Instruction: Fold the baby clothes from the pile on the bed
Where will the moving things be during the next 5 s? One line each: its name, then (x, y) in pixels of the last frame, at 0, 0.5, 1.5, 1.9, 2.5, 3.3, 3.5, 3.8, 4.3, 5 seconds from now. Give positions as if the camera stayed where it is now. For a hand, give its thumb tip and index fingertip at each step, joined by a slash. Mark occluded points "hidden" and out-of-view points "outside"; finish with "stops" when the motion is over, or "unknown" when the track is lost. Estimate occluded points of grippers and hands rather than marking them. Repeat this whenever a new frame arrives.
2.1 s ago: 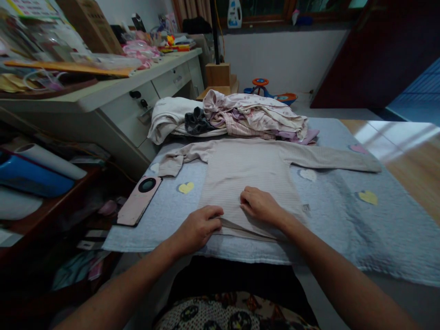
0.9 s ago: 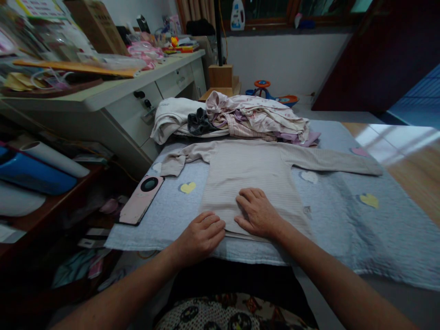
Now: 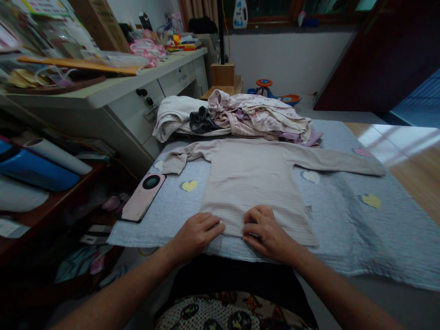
left hand: (218, 231)/(225, 228) (214, 234)/(222, 232) (230, 210)/(238, 205) (250, 252)/(263, 235) (251, 224)/(257, 219) (249, 224)/(259, 219) (248, 227)/(261, 220) (247, 230)/(262, 217) (235, 193)/(238, 180) (239, 182)/(238, 169)
right hand: (244, 237)/(245, 238) (263, 231)/(256, 225) (271, 222)/(262, 211) (283, 225)/(273, 207) (275, 222)/(266, 209) (243, 191)/(233, 183) (239, 183)/(234, 170) (236, 179)/(231, 168) (256, 172)/(255, 163) (266, 190)/(261, 177)

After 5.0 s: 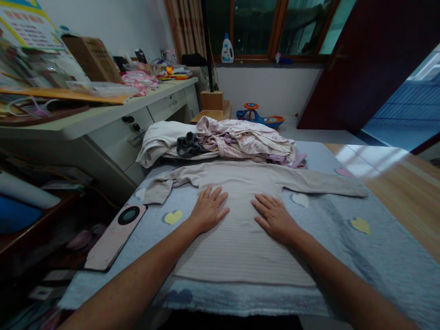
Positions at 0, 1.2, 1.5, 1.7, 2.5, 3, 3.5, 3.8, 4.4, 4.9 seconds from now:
left hand: (227, 209)/(227, 195) (234, 220)/(233, 202) (235, 222)/(234, 203) (238, 226)/(235, 203) (228, 185)/(224, 176) (236, 186)/(237, 178) (227, 182)/(222, 171) (226, 183)/(222, 172) (226, 183)/(226, 175) (244, 194)/(242, 182)
right hand: (256, 218)/(251, 203) (241, 225)/(237, 208) (252, 204)/(252, 189) (239, 197)/(240, 185) (249, 185)/(251, 177) (248, 187)/(245, 177) (249, 185)/(252, 176) (250, 186)/(253, 177) (244, 152)/(249, 133) (240, 159)/(242, 138)

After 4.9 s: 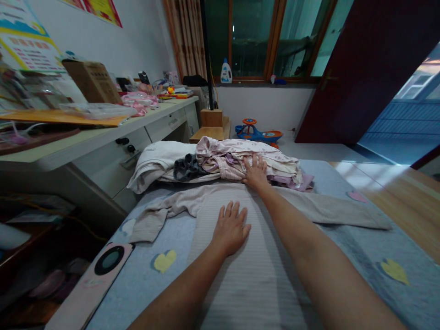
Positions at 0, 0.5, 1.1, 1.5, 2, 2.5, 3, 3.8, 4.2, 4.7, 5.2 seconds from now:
right hand: (243, 180)/(245, 158) (247, 165)/(246, 157) (247, 157)/(248, 155) (237, 171)/(243, 153) (223, 174)/(230, 152) (224, 180)/(222, 154) (220, 171)/(226, 150) (223, 181)/(214, 168) (221, 181)/(214, 180) (218, 180)/(212, 172) (268, 177)/(268, 166)

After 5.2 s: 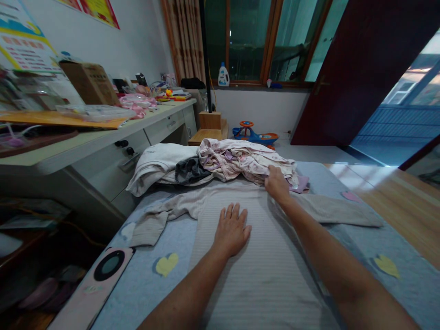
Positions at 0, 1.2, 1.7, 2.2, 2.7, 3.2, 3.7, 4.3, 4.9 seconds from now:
mauve purple garment: (297, 184) (294, 179) (292, 178) (291, 178) (290, 175) (291, 178) (294, 180) stops
right hand: (267, 179)/(267, 168) (282, 177)/(283, 167) unknown

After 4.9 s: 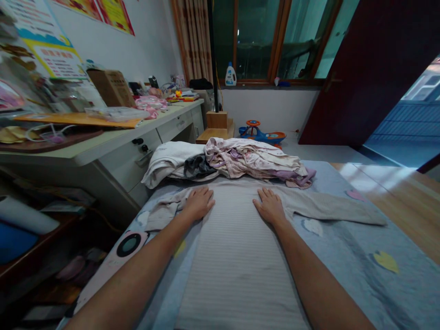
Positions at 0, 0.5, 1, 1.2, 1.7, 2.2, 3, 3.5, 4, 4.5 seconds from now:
left hand: (212, 200)/(212, 192) (172, 208)/(164, 200) (149, 194)/(148, 199) (149, 193)/(146, 197) (190, 209)/(197, 197) (179, 202)/(183, 203) (174, 204)/(177, 204) (212, 199)/(214, 191) (213, 193)/(208, 187) (213, 187)/(212, 177)

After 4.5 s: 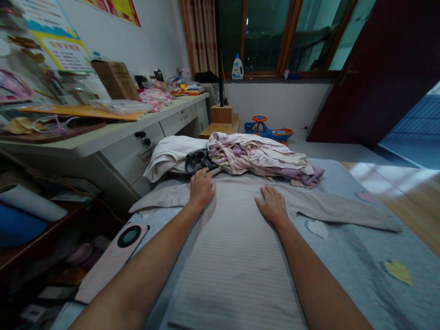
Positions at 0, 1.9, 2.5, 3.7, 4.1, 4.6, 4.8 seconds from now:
dark gray garment: (198, 160) (203, 148) (209, 150) (204, 151) stops
left hand: (214, 182)/(213, 172) (203, 143)/(194, 133) (207, 153)/(207, 142) (217, 191)/(211, 181) (229, 192)/(233, 183) (241, 193)/(234, 182) (241, 193)/(234, 182)

